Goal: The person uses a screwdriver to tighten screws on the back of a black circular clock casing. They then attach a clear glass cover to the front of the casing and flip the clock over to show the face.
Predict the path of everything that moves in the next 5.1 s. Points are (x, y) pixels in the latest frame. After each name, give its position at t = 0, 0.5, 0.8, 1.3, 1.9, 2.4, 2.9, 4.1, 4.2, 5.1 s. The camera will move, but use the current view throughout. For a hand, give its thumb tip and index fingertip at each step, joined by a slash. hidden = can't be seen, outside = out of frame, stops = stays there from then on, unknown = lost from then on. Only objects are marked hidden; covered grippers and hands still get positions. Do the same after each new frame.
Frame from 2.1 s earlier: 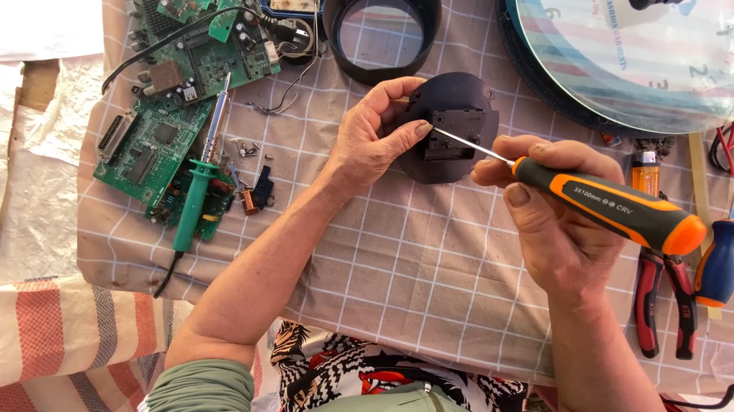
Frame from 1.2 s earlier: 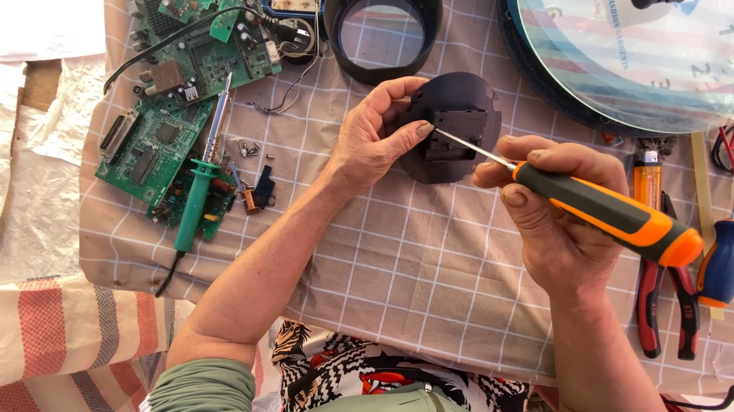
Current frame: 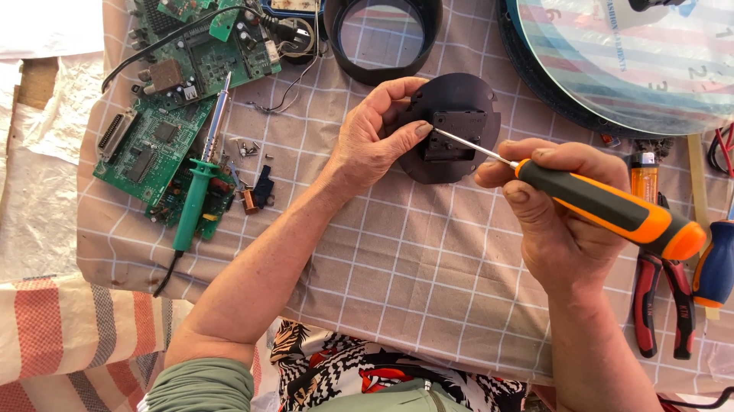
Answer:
orange and black screwdriver: (572, 190) (581, 182) (572, 188) (571, 185) (565, 199) (566, 195) (573, 191) (565, 203) (565, 202) (597, 178)
right hand: (517, 188)/(550, 164) (526, 181)/(556, 156) (519, 187)/(546, 157) (518, 184)/(545, 156) (506, 195)/(553, 170) (511, 193)/(552, 170) (512, 185)/(556, 165) (507, 196)/(549, 173) (505, 198)/(546, 173) (552, 175)/(578, 153)

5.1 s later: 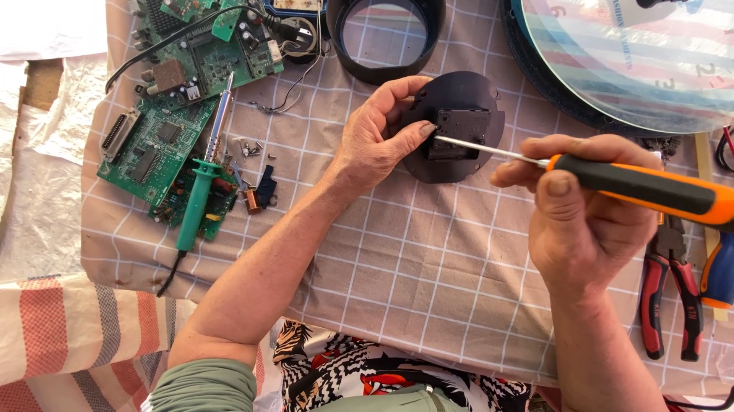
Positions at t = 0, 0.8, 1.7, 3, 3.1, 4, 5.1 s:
orange and black screwdriver: (603, 177) (596, 176) (586, 181) (579, 191) (584, 181) (583, 185) (644, 163)
right hand: (557, 175)/(583, 152) (543, 171)/(570, 153) (532, 175)/(552, 152) (518, 185)/(560, 156) (529, 189)/(556, 147) (523, 184)/(558, 151) (625, 150)/(650, 144)

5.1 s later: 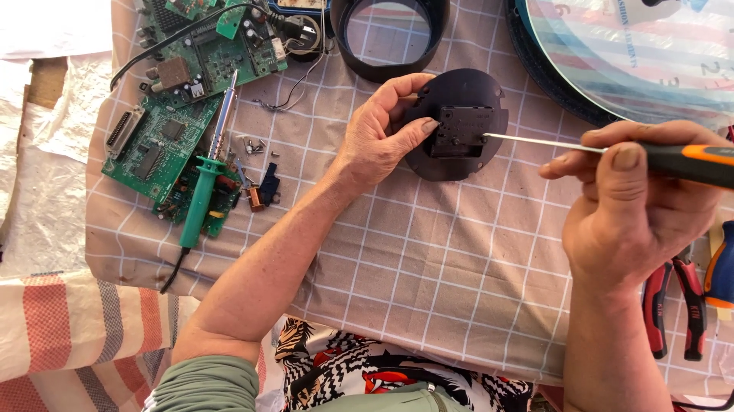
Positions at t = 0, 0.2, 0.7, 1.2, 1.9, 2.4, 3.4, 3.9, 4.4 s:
orange and black screwdriver: (648, 158) (662, 149) (643, 148) (650, 150) (645, 149) (636, 154) (637, 148) (607, 183) (602, 182)
right hand: (629, 145)/(654, 138) (644, 133)/(667, 130) (604, 133)/(617, 132) (618, 134)/(634, 131) (604, 134)/(618, 134) (594, 138)/(611, 139) (580, 129)/(603, 136) (575, 169)/(589, 149) (561, 168)/(569, 149)

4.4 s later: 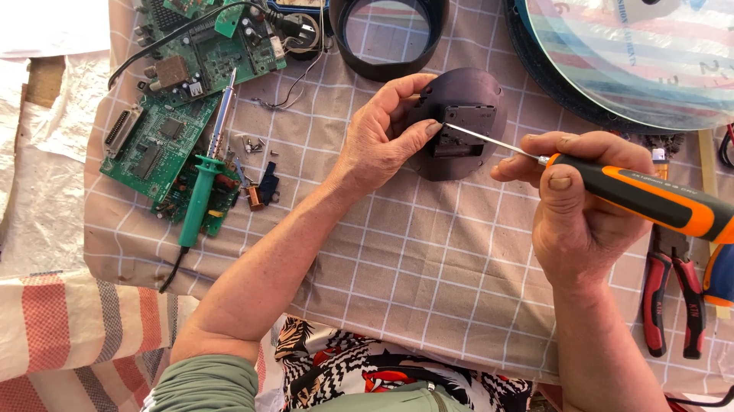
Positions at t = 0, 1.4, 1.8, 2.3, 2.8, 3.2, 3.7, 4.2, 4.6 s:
right hand: (562, 168)/(570, 149) (530, 172)/(565, 156) (556, 173)/(567, 133) (557, 173)/(565, 135) (552, 168)/(593, 140) (573, 177)/(574, 136) (557, 169)/(562, 137) (550, 179)/(571, 142) (549, 169)/(588, 144)

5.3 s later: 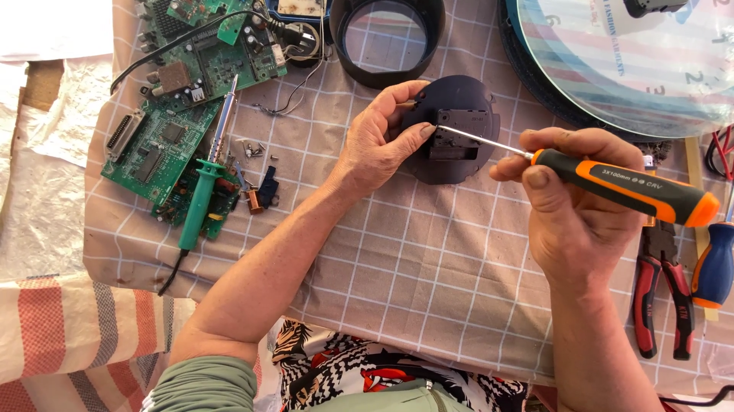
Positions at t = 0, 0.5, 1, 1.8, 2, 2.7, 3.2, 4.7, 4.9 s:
orange and black screwdriver: (586, 174) (593, 163) (597, 165) (606, 141) (602, 140) (598, 147) (602, 148) (595, 156) (598, 156)
right hand: (537, 174)/(567, 144) (560, 162)/(609, 125) (645, 189)/(632, 118) (617, 146)/(714, 134) (673, 167)/(662, 148) (659, 167)/(686, 148) (660, 160)/(707, 141) (653, 172)/(686, 153) (652, 165)/(708, 143)

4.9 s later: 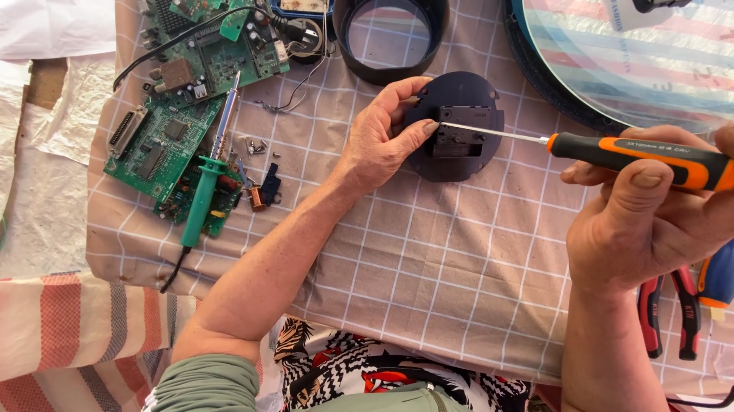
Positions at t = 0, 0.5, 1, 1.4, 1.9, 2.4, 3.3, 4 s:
orange and black screwdriver: (603, 152) (603, 154) (602, 154) (603, 141) (601, 146) (603, 145) (621, 154) (605, 152)
right hand: (659, 160)/(717, 138) (648, 163)/(699, 147) (653, 161)/(699, 147) (648, 152)/(724, 120) (635, 165)/(703, 142) (626, 157)/(709, 137) (661, 147)/(641, 148) (626, 147)/(690, 142)

